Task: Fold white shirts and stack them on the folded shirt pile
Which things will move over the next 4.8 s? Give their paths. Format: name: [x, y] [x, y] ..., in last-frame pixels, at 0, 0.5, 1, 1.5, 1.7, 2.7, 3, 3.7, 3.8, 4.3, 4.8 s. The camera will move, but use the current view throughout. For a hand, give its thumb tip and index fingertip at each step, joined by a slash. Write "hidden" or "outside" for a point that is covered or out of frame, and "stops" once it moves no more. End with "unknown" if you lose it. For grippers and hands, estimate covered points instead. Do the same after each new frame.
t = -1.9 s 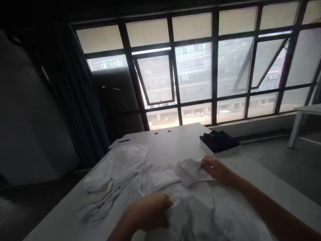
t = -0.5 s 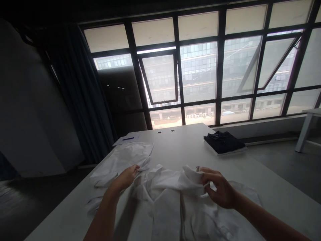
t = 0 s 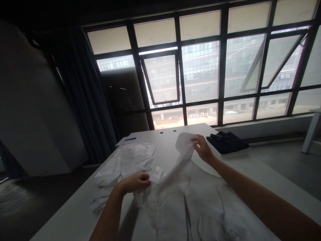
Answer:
white long-sleeved shirt: [188, 201] [188, 199] [192, 192] [190, 186] [190, 187] [182, 178] [180, 171] [181, 180] [181, 180] [181, 178] [184, 183]
right hand: [196, 147]/[193, 143] [204, 179]/[202, 174] [228, 166]/[228, 167] [232, 177]/[237, 174] [232, 182]/[240, 182] [227, 164]/[226, 162] [237, 145]/[239, 144] [205, 178]/[208, 177] [194, 194]/[194, 182] [191, 173]/[189, 176] [210, 194]/[204, 190]

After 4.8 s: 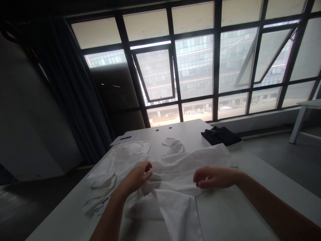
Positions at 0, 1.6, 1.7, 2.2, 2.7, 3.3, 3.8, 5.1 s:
white long-sleeved shirt: [178, 179] [179, 174] [178, 170] [184, 192] [180, 190] [180, 185] [184, 174] [178, 159]
right hand: [202, 188]/[197, 185] [196, 167]/[191, 166] [198, 162]/[194, 161] [219, 204]/[216, 194] [220, 202]/[211, 189] [223, 195]/[213, 188] [216, 154]/[209, 151] [183, 191]/[178, 183]

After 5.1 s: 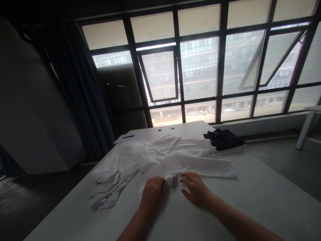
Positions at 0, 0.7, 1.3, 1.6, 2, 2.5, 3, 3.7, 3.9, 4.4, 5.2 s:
white long-sleeved shirt: [181, 159] [181, 160] [181, 164] [180, 165] [180, 167] [180, 168] [181, 169] [181, 170] [181, 170] [186, 183] [190, 192]
left hand: [161, 183]/[165, 182] [159, 181]/[161, 180] [153, 180]/[156, 177] [161, 187]/[161, 178] [153, 185]/[155, 175] [151, 186]/[154, 174] [155, 195]/[163, 194] [163, 193]/[165, 185] [165, 203]/[165, 182] [164, 196]/[162, 199] [163, 222]/[159, 198]
right hand: [184, 190]/[180, 182] [187, 178]/[184, 177] [189, 163]/[190, 164] [203, 214]/[184, 180] [193, 208]/[178, 194] [200, 181]/[197, 176] [193, 183]/[188, 181] [192, 198]/[190, 193] [199, 183]/[198, 178] [196, 206]/[201, 209] [205, 196]/[203, 181]

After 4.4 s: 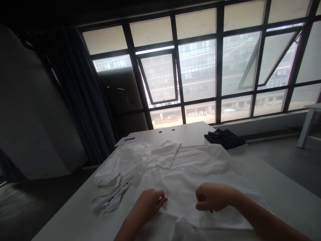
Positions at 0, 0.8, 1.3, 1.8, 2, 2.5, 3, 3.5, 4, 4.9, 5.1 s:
white long-sleeved shirt: [188, 184] [193, 193] [196, 200] [195, 197] [194, 197] [190, 195] [193, 197] [192, 198] [194, 197] [195, 203] [196, 204]
left hand: [166, 198]/[164, 201] [166, 224]/[162, 200] [169, 189]/[166, 182] [166, 171]/[165, 172] [162, 168]/[163, 171] [151, 167]/[150, 164] [154, 170]/[152, 170] [146, 166]/[145, 168] [170, 175]/[168, 166] [176, 194]/[171, 184] [173, 176]/[172, 177]
right hand: [199, 207]/[204, 210] [208, 197]/[205, 182] [196, 192]/[193, 186] [174, 185]/[171, 182] [173, 183]/[171, 184] [179, 154]/[180, 150] [188, 168]/[189, 170] [211, 165]/[212, 162] [226, 152]/[230, 153] [193, 185]/[194, 173] [194, 186]/[194, 174]

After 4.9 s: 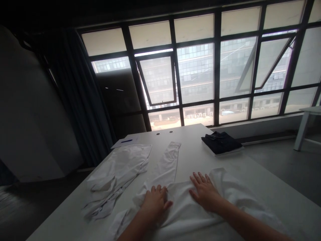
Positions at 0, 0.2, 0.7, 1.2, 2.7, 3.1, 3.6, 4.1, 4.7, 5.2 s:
white long-sleeved shirt: [191, 209] [192, 209] [192, 206] [190, 205] [189, 201] stops
left hand: [171, 199]/[167, 188] [169, 181]/[168, 181] [166, 175]/[165, 169] [170, 184]/[166, 174] [159, 181]/[154, 172] [158, 181]/[150, 172] [159, 184]/[156, 178] [159, 182]/[151, 173] [151, 178]/[151, 178] [150, 180]/[151, 179]
right hand: [189, 190]/[190, 177] [189, 190]/[191, 177] [191, 180]/[193, 170] [197, 182]/[197, 178] [176, 178]/[175, 173] [177, 180]/[179, 168] [217, 166]/[217, 160] [205, 174]/[208, 164] [227, 170]/[236, 171] [230, 170]/[231, 174]

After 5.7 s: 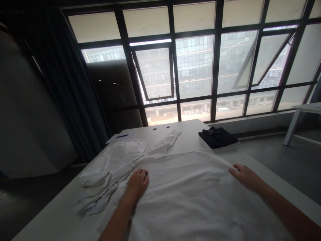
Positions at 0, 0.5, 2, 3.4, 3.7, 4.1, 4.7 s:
left hand: [147, 176]/[148, 174] [147, 176]/[148, 174] [150, 179]/[150, 175] [164, 196]/[166, 182] [169, 182]/[167, 169] [151, 176]/[148, 167] [149, 185]/[146, 174]
right hand: [228, 169]/[230, 171] [228, 168]/[230, 168] [234, 169]/[232, 168] [201, 187]/[195, 176] [181, 185]/[180, 170] [210, 166]/[212, 158] [179, 185]/[179, 171]

